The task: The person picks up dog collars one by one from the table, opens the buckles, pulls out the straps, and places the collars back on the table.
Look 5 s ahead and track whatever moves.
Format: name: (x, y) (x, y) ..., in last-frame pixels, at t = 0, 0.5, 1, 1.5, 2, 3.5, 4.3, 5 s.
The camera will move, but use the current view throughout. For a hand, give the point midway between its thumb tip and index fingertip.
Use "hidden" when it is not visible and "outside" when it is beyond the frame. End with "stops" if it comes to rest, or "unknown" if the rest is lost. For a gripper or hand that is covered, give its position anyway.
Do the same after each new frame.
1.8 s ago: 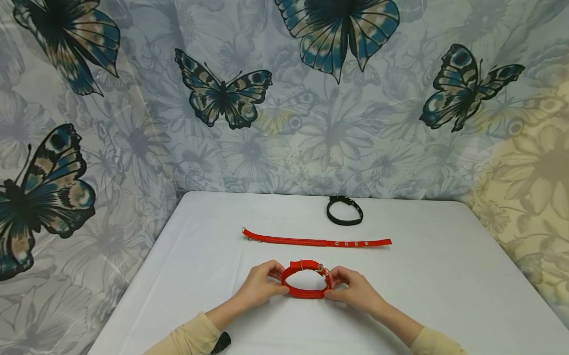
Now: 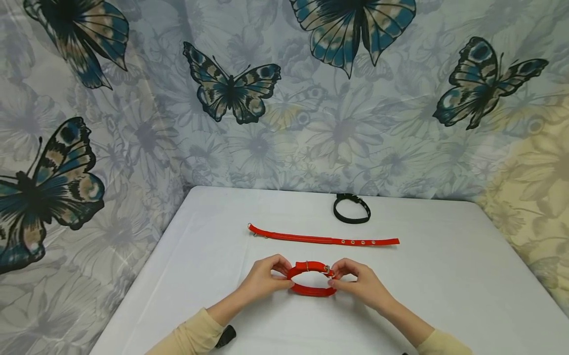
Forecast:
left hand: (300, 277) (307, 273) (306, 274) (312, 271) (317, 273) stops
right hand: (338, 279) (339, 279) (335, 273) (334, 273) (332, 273) (326, 271) (324, 275) (329, 265)

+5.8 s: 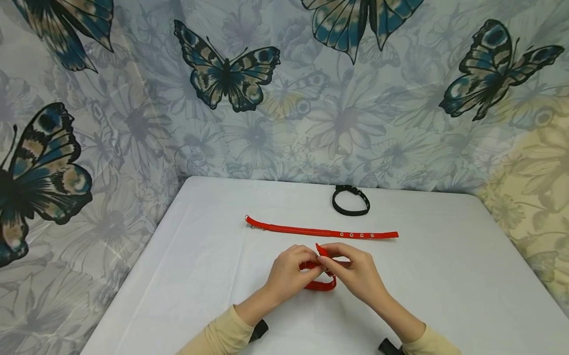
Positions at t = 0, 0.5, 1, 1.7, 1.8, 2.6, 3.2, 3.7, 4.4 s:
red dog collar: (318, 285) (318, 285) (316, 285) (311, 282) (311, 283) (310, 279) stops
left hand: (332, 268) (331, 266) (328, 264) (322, 257) (321, 257) (314, 263) (310, 260) stops
right hand: (327, 257) (328, 254) (329, 250) (338, 272) (338, 273) (331, 267) (332, 266) (330, 264) (328, 263)

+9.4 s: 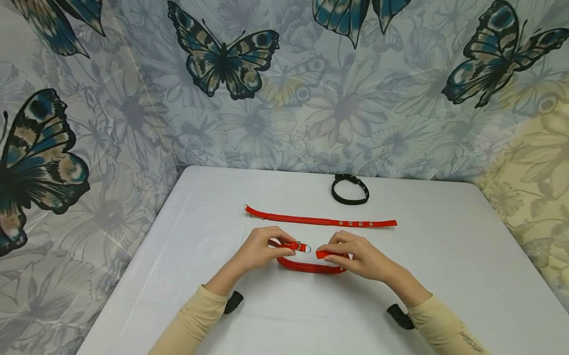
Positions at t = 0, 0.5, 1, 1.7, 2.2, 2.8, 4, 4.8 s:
red dog collar: (313, 267) (315, 268) (318, 260) (319, 250) (319, 250) stops
left hand: (304, 251) (294, 243) (279, 232) (264, 231) (259, 232) (256, 242) (299, 240) (338, 205)
right hand: (331, 257) (350, 247) (381, 235) (393, 245) (394, 257) (397, 259) (383, 239) (382, 206)

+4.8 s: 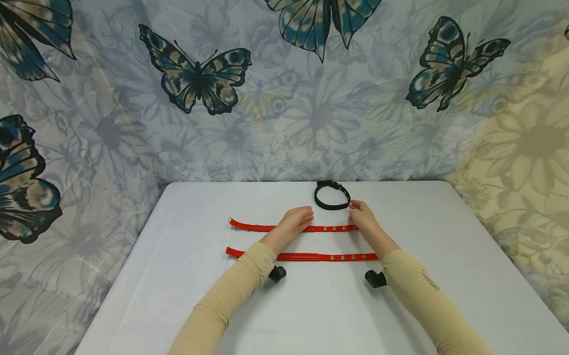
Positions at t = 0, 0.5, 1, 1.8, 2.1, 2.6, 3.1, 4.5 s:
black dog collar: (333, 196) (333, 196) (334, 196) (325, 194) (317, 198) (304, 211) (297, 239) (295, 278)
left hand: (319, 210) (325, 200) (327, 197) (317, 197) (308, 205) (294, 217) (286, 249) (281, 287)
right hand: (361, 208) (364, 201) (360, 199) (348, 201) (339, 207) (326, 220) (319, 251) (319, 289)

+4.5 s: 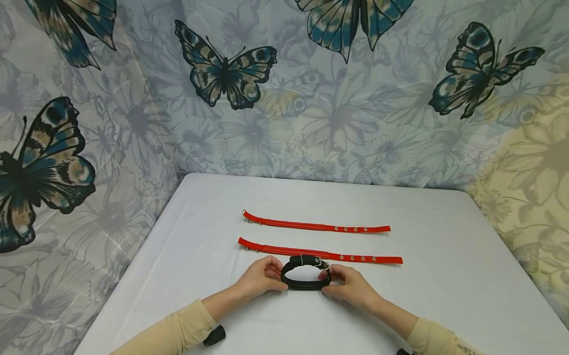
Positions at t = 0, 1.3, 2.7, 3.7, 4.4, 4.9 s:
left hand: (292, 281) (292, 277) (293, 272) (299, 268) (305, 264) (306, 265)
right hand: (329, 286) (331, 285) (334, 273) (332, 269) (331, 268) (327, 264)

